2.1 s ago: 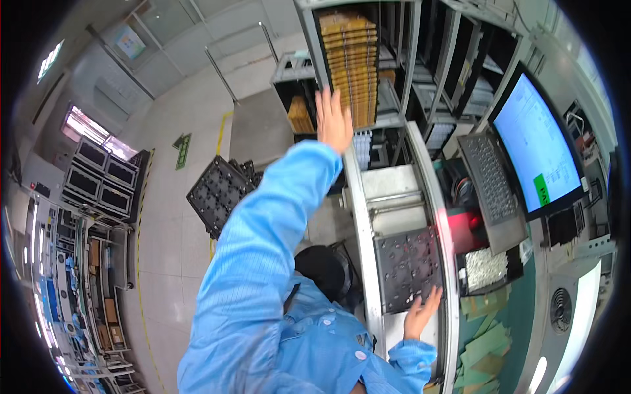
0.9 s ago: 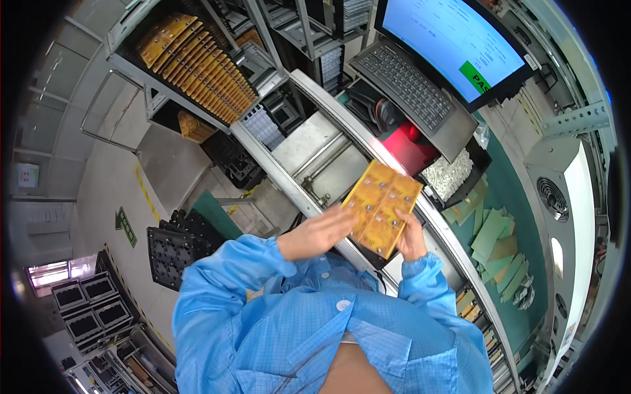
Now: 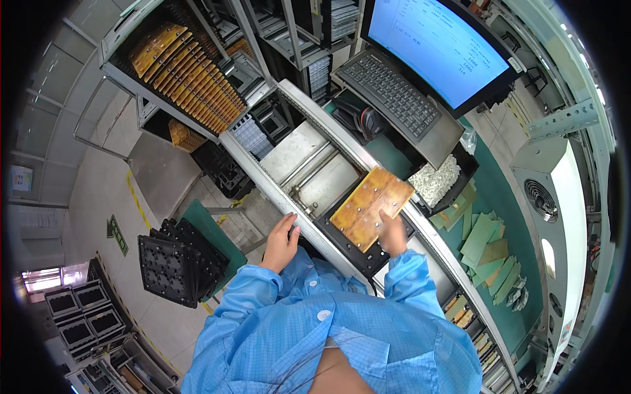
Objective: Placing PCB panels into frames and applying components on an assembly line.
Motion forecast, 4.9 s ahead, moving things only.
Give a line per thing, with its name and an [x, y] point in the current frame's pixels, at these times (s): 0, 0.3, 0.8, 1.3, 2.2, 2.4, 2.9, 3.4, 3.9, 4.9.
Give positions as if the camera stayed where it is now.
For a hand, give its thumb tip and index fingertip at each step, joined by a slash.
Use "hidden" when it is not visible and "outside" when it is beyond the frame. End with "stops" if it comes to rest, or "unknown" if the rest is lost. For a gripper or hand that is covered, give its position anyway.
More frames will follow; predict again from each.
orange PCB half-panel: [385, 216] [381, 222] [385, 170] [386, 170] [347, 184] [345, 189] [392, 213] [383, 220] [388, 227] [388, 227]
orange PCB half-panel: [360, 200] [356, 207] [363, 187] [363, 188] [325, 188] [331, 188] [273, 227] [279, 227] [335, 232] [368, 243]
left hand: [298, 228]/[297, 216] [316, 221]/[314, 208] [301, 231]/[299, 218] [302, 230]/[297, 215] [328, 183]/[316, 163] [339, 189]/[327, 170] [272, 220]/[254, 212] [281, 222]/[264, 214] [335, 230]/[329, 218] [351, 243]/[357, 221]
right hand: [382, 210]/[381, 201] [379, 217]/[377, 209] [380, 174]/[380, 168] [382, 174]/[386, 165] [340, 195]/[361, 183] [346, 198]/[356, 191] [395, 212]/[399, 202] [384, 223]/[389, 208] [358, 242]/[364, 225] [368, 269]/[374, 252]

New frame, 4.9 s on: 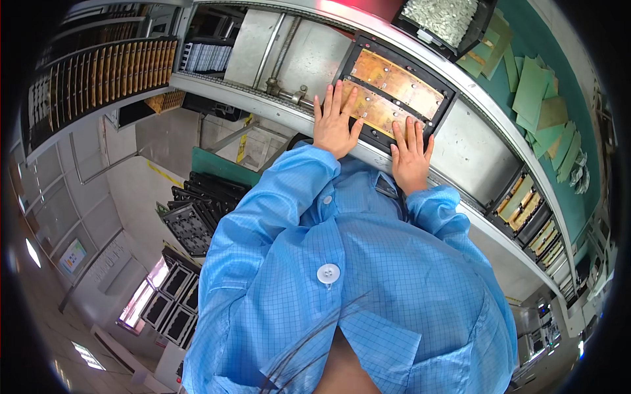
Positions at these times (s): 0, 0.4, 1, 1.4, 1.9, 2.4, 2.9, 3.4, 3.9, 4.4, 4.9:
orange PCB half-panel: [380, 114] [394, 118] stops
left hand: [360, 119]/[356, 88] [368, 117]/[360, 87] [359, 86]/[350, 76] [358, 84]/[347, 77] [349, 81]/[349, 76] [361, 86]/[348, 81] [384, 115]/[388, 86] [385, 113]/[388, 87] [368, 52]/[368, 47] [367, 66]/[355, 65] [342, 121]/[349, 109]
right hand: [395, 146]/[395, 123] [397, 148]/[402, 126] [427, 128]/[434, 123] [426, 124]/[431, 125] [430, 120]/[432, 127] [414, 111]/[428, 116] [396, 103]/[405, 109] [402, 103]/[410, 114] [448, 102]/[453, 104] [422, 88]/[437, 89] [422, 80]/[428, 81]

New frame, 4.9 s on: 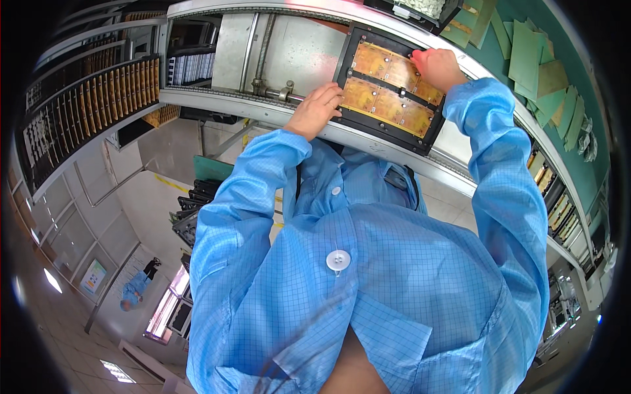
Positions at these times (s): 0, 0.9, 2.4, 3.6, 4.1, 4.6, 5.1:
black PCB carrier frame: [391, 90] [391, 90] [399, 93] [343, 72] stops
left hand: [336, 113]/[341, 100] [345, 106]/[335, 103] [389, 116]/[381, 110] [276, 144]/[272, 136] [244, 141]/[245, 135] [271, 137]/[273, 132] [282, 149]/[284, 145]
right hand: [414, 59]/[421, 59] [410, 64]/[422, 72] [450, 124]/[449, 127] outside outside [369, 61]/[359, 59] [379, 70]/[370, 63]

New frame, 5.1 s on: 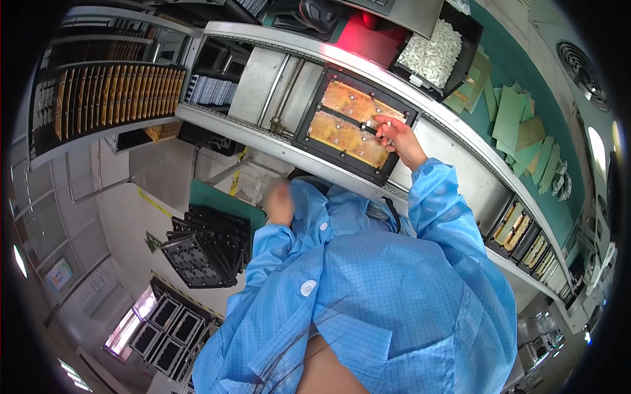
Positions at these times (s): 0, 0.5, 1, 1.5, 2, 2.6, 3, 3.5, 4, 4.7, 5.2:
full orange PCB panel: hidden hidden hidden hidden hidden [63, 101] [68, 88] [93, 94] [321, 132] [373, 78] [387, 128]
black PCB carrier frame: [356, 124] [356, 124] [356, 124] [356, 124] [356, 124] [372, 121] [348, 99] [323, 125] [328, 118] stops
handful of small white components: [385, 132] [402, 131] [380, 135] [365, 136] [365, 136] [365, 136] [365, 136] hidden hidden hidden hidden
left hand: [284, 187]/[286, 183] [286, 188]/[289, 185] [287, 189]/[290, 185] [289, 189]/[292, 187] [291, 189]/[294, 187] [174, 128]/[155, 124] [79, 112]/[77, 110] [143, 124]/[126, 120] [318, 193]/[312, 179] [294, 196]/[293, 184] [288, 222]/[281, 214]
right hand: [383, 127]/[375, 119] [404, 123]/[395, 117] [393, 137]/[385, 126] [392, 133]/[383, 112] [460, 56]/[458, 53] [407, 137]/[411, 135] [385, 115]/[386, 115] [362, 108]/[344, 93] [363, 135]/[348, 128] [404, 85]/[391, 80] [424, 143]/[410, 131]

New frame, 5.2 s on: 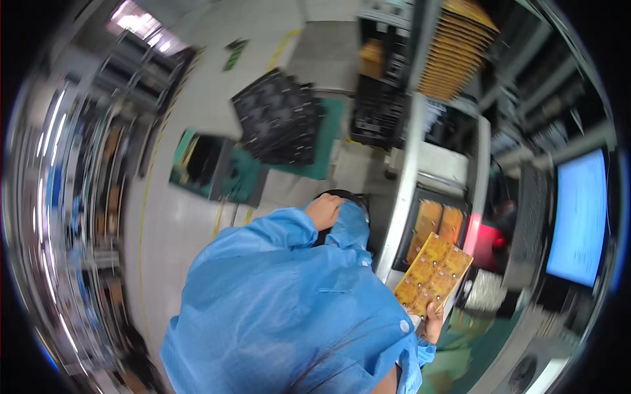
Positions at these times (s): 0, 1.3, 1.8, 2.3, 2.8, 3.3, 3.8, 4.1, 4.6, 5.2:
full orange PCB panel: [433, 276] [416, 181] [458, 276] [501, 304] [496, 278] stops
black plastic bin: [204, 161] [204, 161] [204, 161] [204, 161] [204, 161] [184, 87] [183, 76] [155, 41] [316, 259] [444, 374]
bunch of green and tan strips: [185, 155] [185, 155] [185, 155] [185, 155] [185, 155] [183, 84] [181, 74] [153, 37] [312, 267] [462, 356]
left hand: [338, 210]/[343, 202] [237, 218]/[238, 216] [240, 240]/[239, 241] [266, 225]/[266, 226] [246, 227]/[246, 228] [193, 102]/[193, 104] [203, 86]/[205, 91] [170, 88]/[174, 87] [315, 193]/[323, 196] [440, 344]/[444, 354]
right hand: [430, 305]/[432, 292] [413, 202]/[419, 197] [442, 288]/[451, 288] [482, 316]/[483, 323] [484, 279]/[492, 281] [220, 103]/[223, 107] [227, 90]/[233, 91] [208, 83]/[211, 86] [362, 264]/[362, 268] [473, 367]/[472, 369]

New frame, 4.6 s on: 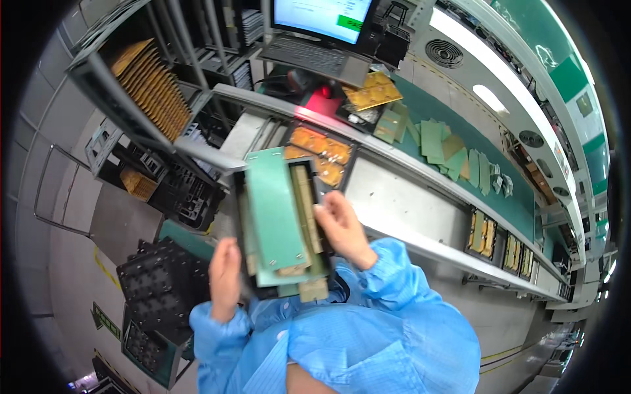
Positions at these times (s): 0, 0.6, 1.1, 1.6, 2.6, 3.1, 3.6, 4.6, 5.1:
black plastic bin: [280, 229] [440, 150] [446, 142] [469, 192] [462, 214] [454, 213] [448, 206] [309, 237] [287, 244]
bunch of green and tan strips: [279, 221] [422, 128] [400, 134] [415, 140] [420, 131] [420, 126] [420, 126] [420, 126] hidden
left hand: [232, 248]/[239, 243] [413, 147]/[423, 142] [429, 163]/[438, 162] [422, 166]/[426, 180] [430, 155]/[426, 157] [416, 155]/[416, 158] [411, 165]/[409, 164] [257, 384]/[256, 382] [205, 382]/[216, 376]
right hand: [312, 210]/[317, 210] [436, 111]/[440, 112] [422, 106]/[425, 107] [488, 169]/[491, 175] [483, 204]/[486, 211] [475, 202]/[477, 208] [468, 190]/[472, 196] [315, 231]/[320, 227] [267, 267]/[268, 259]

